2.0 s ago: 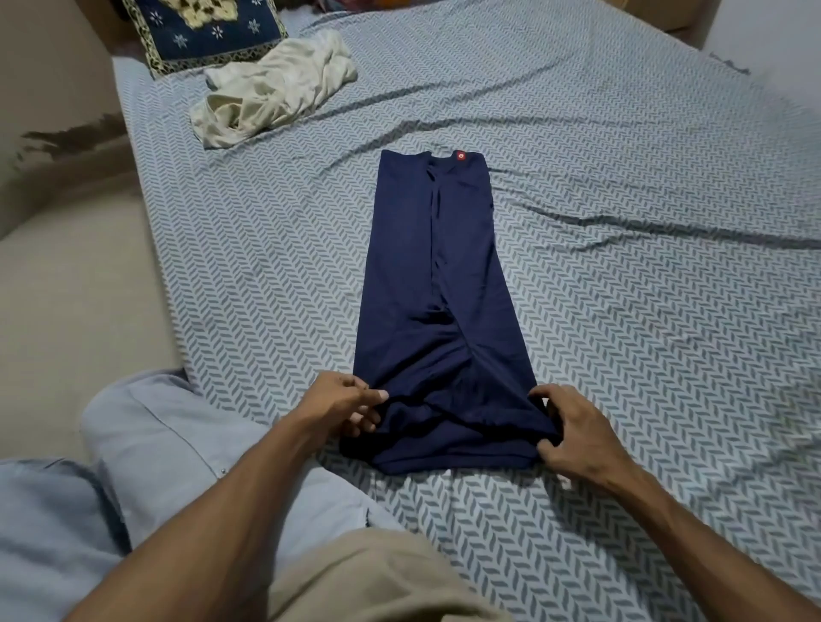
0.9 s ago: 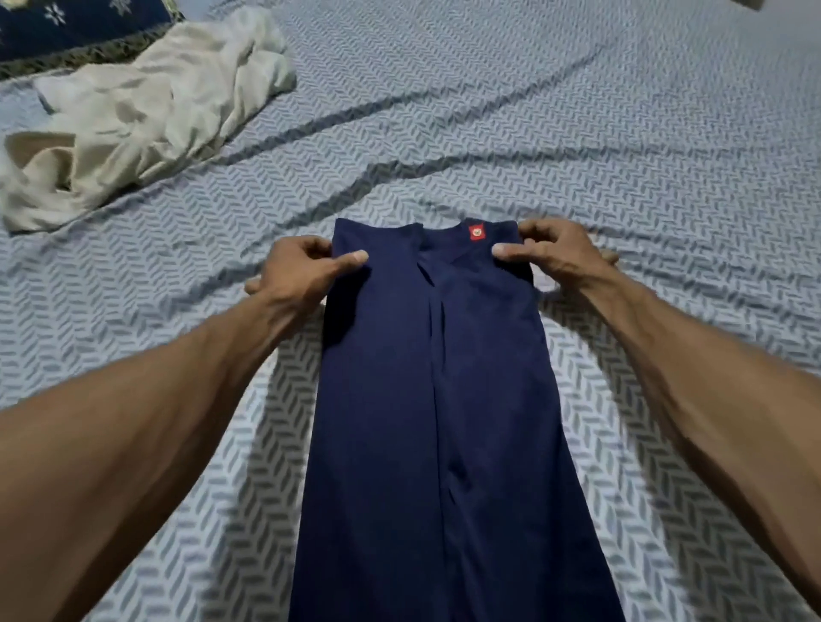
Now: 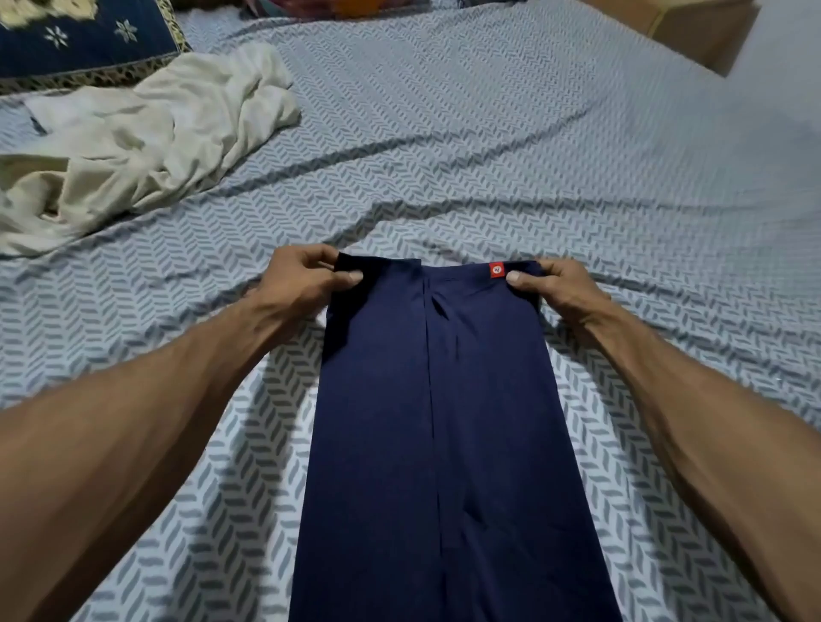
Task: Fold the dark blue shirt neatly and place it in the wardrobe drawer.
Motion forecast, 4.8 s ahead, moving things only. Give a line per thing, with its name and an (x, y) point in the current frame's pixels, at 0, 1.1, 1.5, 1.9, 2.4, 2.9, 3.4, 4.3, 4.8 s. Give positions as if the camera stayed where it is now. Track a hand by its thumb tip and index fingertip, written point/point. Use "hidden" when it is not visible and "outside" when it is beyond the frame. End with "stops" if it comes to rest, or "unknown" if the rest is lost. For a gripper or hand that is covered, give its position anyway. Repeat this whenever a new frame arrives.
dark blue T-shirt: (443, 475) outside outside outside outside outside outside hidden outside
left hand: (358, 280)/(352, 274) (334, 403)/(322, 403) (324, 400)/(321, 393) outside outside outside outside outside outside
right hand: (499, 281)/(497, 279) (546, 416)/(543, 399) (558, 402)/(554, 399) (661, 586)/(706, 601) outside outside outside outside outside

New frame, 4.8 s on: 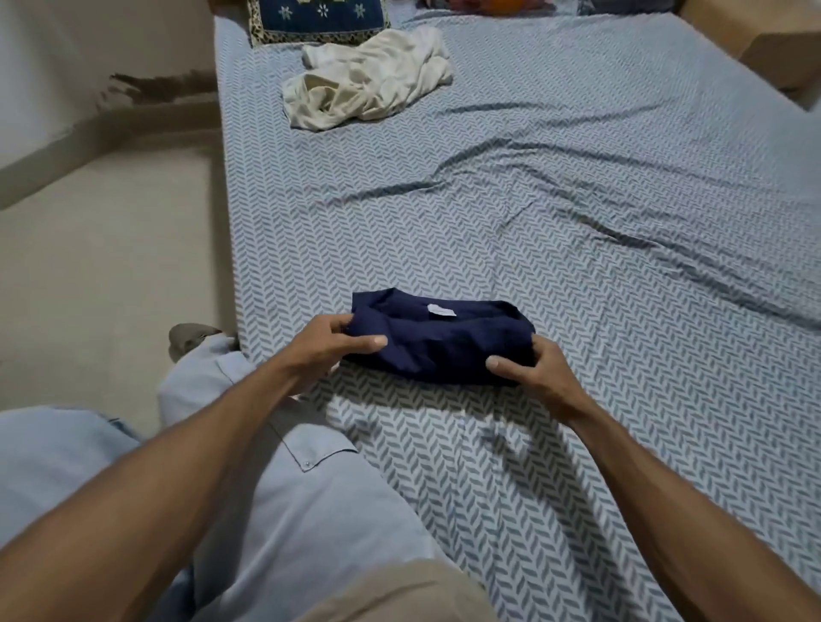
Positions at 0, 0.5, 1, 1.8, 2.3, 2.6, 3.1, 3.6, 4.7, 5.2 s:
dark blue T-shirt: (440, 339) (436, 393) (437, 391) (432, 386) (435, 385) (441, 374) (398, 294) (206, 179) hidden hidden
left hand: (382, 352)/(381, 337) (336, 402)/(350, 401) (349, 423)/(320, 428) (383, 347)/(365, 349) (382, 359)/(384, 346) (375, 341)/(385, 324) (291, 268)/(304, 230) (130, 172)/(139, 136) unknown
right hand: (488, 366)/(491, 338) (521, 442)/(504, 422) (503, 443)/(519, 454) (474, 365)/(491, 364) (470, 365)/(473, 352) (486, 353)/(482, 335) (467, 258)/(447, 227) (332, 166)/(314, 133) unknown

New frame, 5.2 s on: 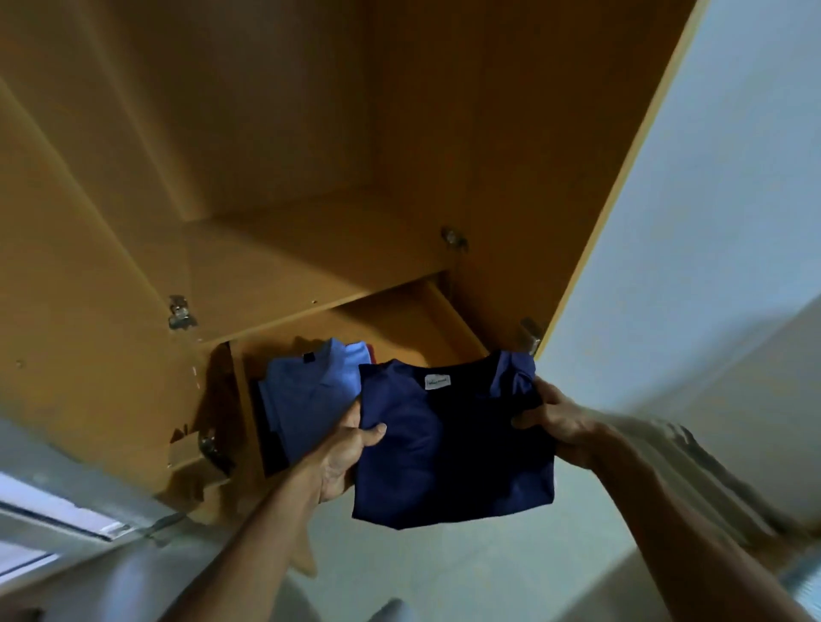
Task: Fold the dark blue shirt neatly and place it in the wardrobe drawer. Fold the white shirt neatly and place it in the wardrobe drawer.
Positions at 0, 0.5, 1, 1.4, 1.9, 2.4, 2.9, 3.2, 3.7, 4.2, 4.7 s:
dark blue T-shirt: (453, 442) (422, 340) (408, 357) (412, 352) (445, 369) hidden hidden hidden hidden hidden hidden
left hand: (387, 428)/(388, 396) (383, 361)/(379, 335) (380, 397)/(370, 369) (368, 367)/(360, 367) (513, 446)/(525, 442) outside outside outside outside outside outside
right hand: (517, 431)/(498, 386) (464, 328)/(453, 299) (449, 390)/(445, 377) (456, 375)/(450, 372) (628, 548)/(613, 530) outside outside outside outside outside outside

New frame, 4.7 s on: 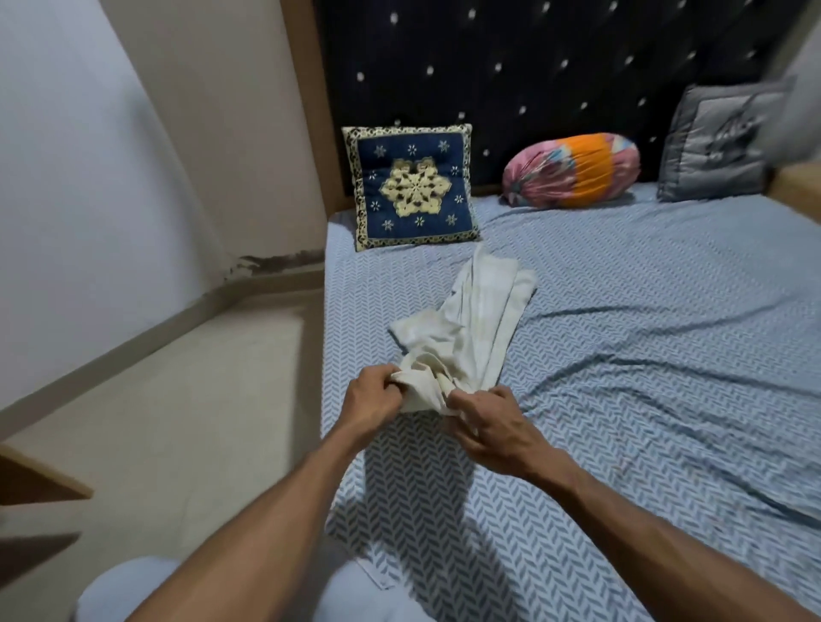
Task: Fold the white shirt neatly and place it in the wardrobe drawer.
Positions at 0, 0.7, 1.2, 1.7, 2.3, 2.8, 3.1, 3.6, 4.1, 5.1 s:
white T-shirt: (464, 336) (463, 369) (518, 294) (472, 284) (444, 282) (483, 310) (478, 300) (452, 310) (440, 295) (504, 267)
left hand: (393, 389)/(408, 391) (433, 323)/(450, 329) (413, 279)/(406, 300) (416, 206)/(420, 225) (356, 168)/(365, 126) (384, 226)/(383, 235) (389, 188)/(386, 188) (365, 185)/(359, 172) (291, 114)/(311, 145) (343, 61)/(362, 77)
right hand: (448, 421)/(455, 416) (452, 336)/(451, 343) (533, 179)/(531, 189) (530, 109)/(532, 97) (460, 151)/(434, 147) (557, 102)/(540, 84) (581, 92)/(582, 112) (537, 212)/(555, 178) (559, 136)/(548, 146) (678, 138)/(695, 140)

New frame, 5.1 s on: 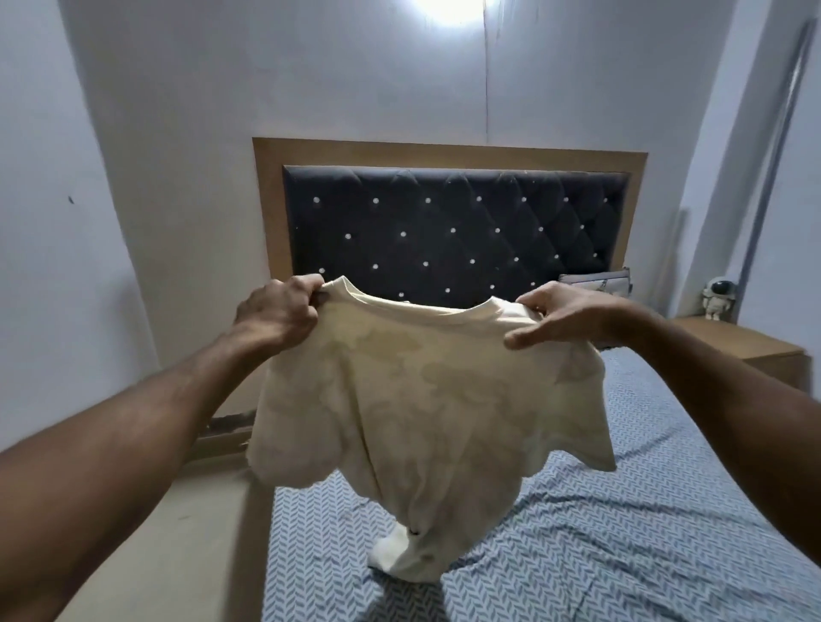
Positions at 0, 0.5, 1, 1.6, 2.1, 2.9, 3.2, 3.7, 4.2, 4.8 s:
white T-shirt: (430, 417) (451, 408) (462, 360) (448, 423) (437, 397) (430, 366) (433, 482) (444, 583) stops
left hand: (308, 296)/(320, 305) (336, 303)/(352, 307) (348, 230)/(352, 222) (314, 341)/(311, 345) (349, 282)/(353, 287) (316, 357)/(340, 346) (315, 555)/(328, 560) outside outside outside
right hand: (500, 342)/(519, 337) (571, 332)/(584, 341) (622, 252)/(604, 246) (596, 350)/(595, 361) (538, 296)/(524, 289) (560, 351)/(550, 348) (576, 506)/(562, 507) outside outside outside

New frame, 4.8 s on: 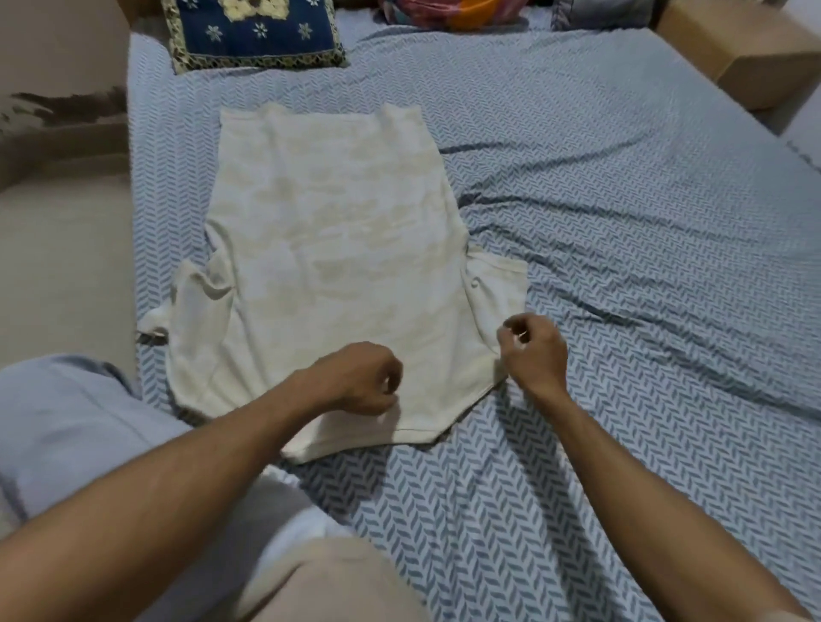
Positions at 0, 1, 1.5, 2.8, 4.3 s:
white T-shirt: (340, 276) (351, 265) (374, 288) (340, 278) (321, 290)
left hand: (387, 395)/(390, 394) (501, 388)/(492, 384) (520, 274)/(514, 268) (152, 342)/(135, 344) (101, 371)/(86, 363)
right hand: (500, 331)/(504, 330) (553, 304)/(571, 307) (562, 311)/(572, 315) (189, 287)/(187, 279) (187, 433)/(175, 419)

